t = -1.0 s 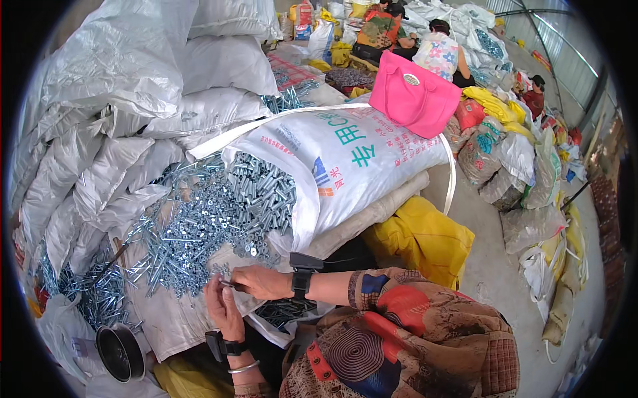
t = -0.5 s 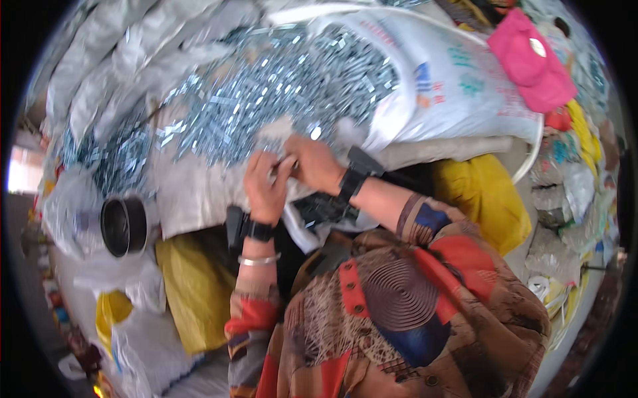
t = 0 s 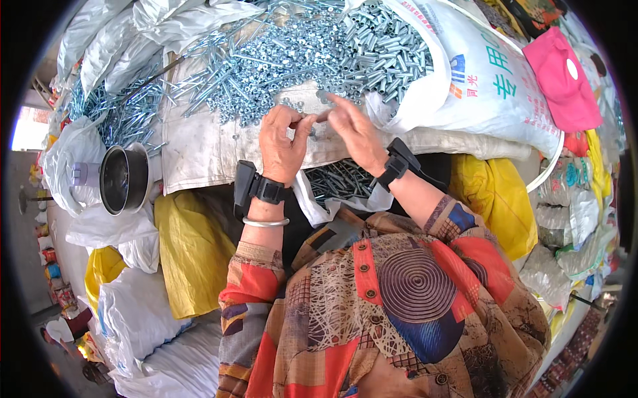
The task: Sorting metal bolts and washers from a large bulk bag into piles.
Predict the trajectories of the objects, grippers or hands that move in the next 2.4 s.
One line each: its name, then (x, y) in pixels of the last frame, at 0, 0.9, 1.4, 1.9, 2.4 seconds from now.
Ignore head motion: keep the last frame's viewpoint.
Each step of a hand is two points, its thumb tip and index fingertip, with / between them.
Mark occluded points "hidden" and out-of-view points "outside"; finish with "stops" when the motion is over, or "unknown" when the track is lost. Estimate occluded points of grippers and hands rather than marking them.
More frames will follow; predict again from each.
metal bolt with sleeve: (310, 118) (304, 132) (329, 171) hidden hidden
left hand: (312, 118)/(297, 123) (297, 119)/(290, 131) (331, 158)/(324, 166) (294, 143)/(283, 140) (212, 97)/(205, 80)
right hand: (328, 118)/(326, 100) (316, 124)/(306, 123) (332, 182)/(338, 182) (356, 192)/(355, 176) (413, 179)/(414, 167)

